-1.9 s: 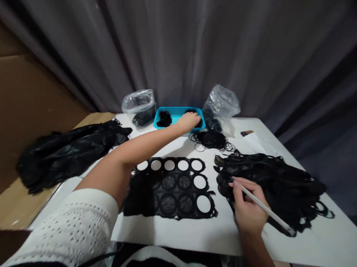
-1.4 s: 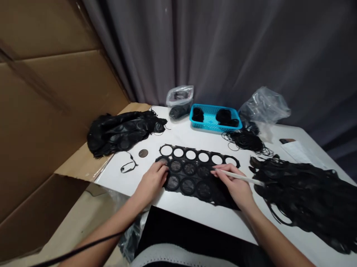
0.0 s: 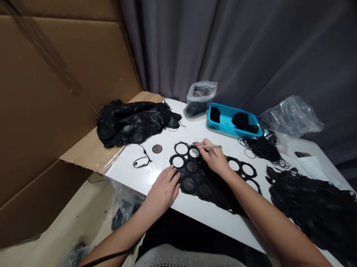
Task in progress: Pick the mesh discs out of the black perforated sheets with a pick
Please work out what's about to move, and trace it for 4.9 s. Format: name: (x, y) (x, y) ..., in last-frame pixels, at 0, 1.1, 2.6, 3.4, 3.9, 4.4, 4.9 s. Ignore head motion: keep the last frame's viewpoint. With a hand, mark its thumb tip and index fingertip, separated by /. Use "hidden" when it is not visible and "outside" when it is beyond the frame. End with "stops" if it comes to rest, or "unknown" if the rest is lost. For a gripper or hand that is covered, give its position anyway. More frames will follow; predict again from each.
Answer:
white pick tool: (209, 147) (230, 155) (239, 170) (229, 185) (239, 168) (236, 175) (265, 168)
black perforated sheet: (211, 178) (210, 176) (203, 173) stops
black mesh disc: hidden hidden (217, 170) (217, 173) (218, 173) (218, 173) (234, 168)
left hand: (179, 183)/(182, 175) (186, 182)/(191, 173) (212, 190)/(221, 179) (210, 191)/(221, 180) unknown
right hand: (199, 145)/(197, 148) (217, 153)/(215, 155) (226, 173)/(224, 175) (224, 176)/(220, 180) (226, 172)/(225, 174) (223, 176)/(221, 178) (251, 167)/(246, 169)

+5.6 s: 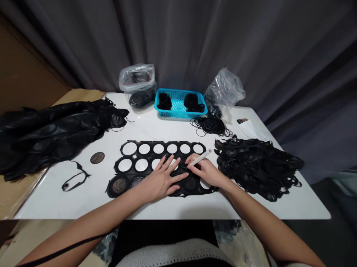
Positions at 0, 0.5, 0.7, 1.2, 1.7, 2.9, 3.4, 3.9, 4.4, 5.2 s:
white pick tool: (199, 158) (257, 146) (273, 158) (209, 181) (200, 195) (187, 185) (187, 167) (168, 182) (160, 210) (145, 184)
black perforated sheet: (163, 168) (164, 168) (164, 169) (164, 169) (165, 168) (164, 171) (162, 174) (163, 176) (163, 179) (162, 180)
black mesh disc: (137, 183) (137, 183) (137, 183) (137, 183) (137, 183) (137, 183) hidden hidden hidden (139, 192)
black mesh disc: (185, 165) (233, 148) hidden hidden hidden hidden hidden hidden hidden hidden
right hand: (189, 166)/(189, 169) (238, 146)/(237, 148) (256, 155)/(255, 157) (195, 187)/(195, 191) (193, 192)/(190, 194) (174, 193)/(174, 198) (176, 168)/(174, 171) (156, 194)/(157, 197) (157, 197)/(155, 199) (134, 197)/(136, 199)

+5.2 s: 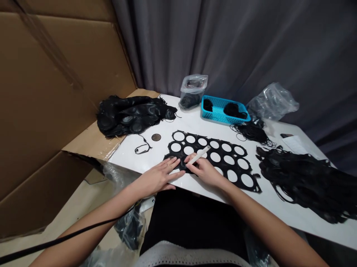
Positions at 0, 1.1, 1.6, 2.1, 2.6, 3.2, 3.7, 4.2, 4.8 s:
white pick tool: (198, 156) (193, 168) (201, 143) (182, 154) (177, 157) (343, 157) (308, 175) (313, 186) (283, 180)
black perforated sheet: (209, 159) (209, 160) (209, 160) (208, 160) (208, 160) (212, 153) (210, 152) (222, 153) (220, 153)
black mesh disc: (184, 166) (184, 166) (186, 152) hidden hidden hidden hidden hidden hidden
left hand: (175, 187)/(185, 172) (174, 185)/(185, 172) (172, 182)/(180, 169) (167, 182)/(172, 170) (171, 184)/(171, 170) (178, 160)/(174, 161) (202, 141)/(198, 140) (272, 131)/(268, 130) (239, 188)/(248, 178)
right hand: (188, 163)/(188, 166) (185, 170)/(183, 172) (191, 146)/(189, 151) (172, 162)/(173, 165) (173, 156)/(173, 161) (312, 154)/(315, 159) (284, 165)/(279, 169) (286, 170)/(280, 170) (264, 175)/(264, 180)

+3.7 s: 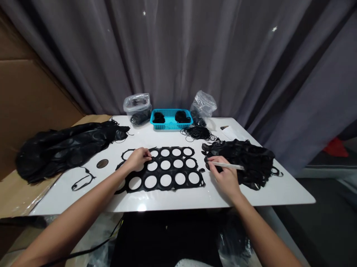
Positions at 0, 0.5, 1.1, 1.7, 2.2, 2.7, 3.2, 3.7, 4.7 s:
white pick tool: (226, 165) (233, 173) (215, 176) (207, 186) (215, 148) (206, 159) (205, 162) (214, 138) (193, 153)
left hand: (153, 159)/(150, 159) (202, 135)/(200, 134) (188, 195)/(194, 183) (188, 197)/(195, 185) (190, 203)/(193, 187) (191, 183)/(190, 169) (189, 185)/(190, 170) (189, 184)/(190, 170) (189, 176)/(190, 164)
right hand: (211, 163)/(210, 167) (214, 166)/(212, 167) (200, 176)/(203, 180) (197, 185)/(195, 188) (209, 148)/(209, 153) (193, 162)/(195, 166) (194, 166)/(195, 169) (209, 137)/(207, 139) (193, 152)/(190, 153)

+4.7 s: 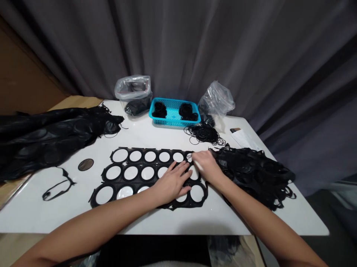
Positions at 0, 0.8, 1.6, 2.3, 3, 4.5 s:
white pick tool: (196, 160) (192, 157) (211, 137) (179, 154) (175, 156) (158, 158)
left hand: (190, 189)/(192, 173) (176, 182)/(176, 165) (173, 182)/(173, 165) (162, 182)/(162, 167) (162, 182)/(162, 168) (148, 183)/(149, 168)
right hand: (197, 158)/(193, 160) (180, 161)/(179, 162) (201, 137)/(202, 141) (171, 155)/(172, 157) (164, 163)/(165, 164) (148, 164)/(150, 167)

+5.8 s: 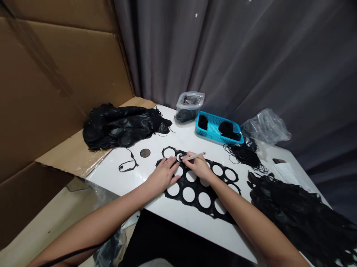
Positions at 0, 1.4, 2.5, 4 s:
white pick tool: (194, 156) (186, 152) (190, 146) (189, 172)
left hand: (179, 176)/(180, 164) (164, 180)/(164, 170) (162, 184)/(164, 178) (174, 190)/(178, 180)
right hand: (183, 160)/(184, 163) (174, 156)/(176, 159) (187, 147)/(185, 149) (181, 175)/(183, 178)

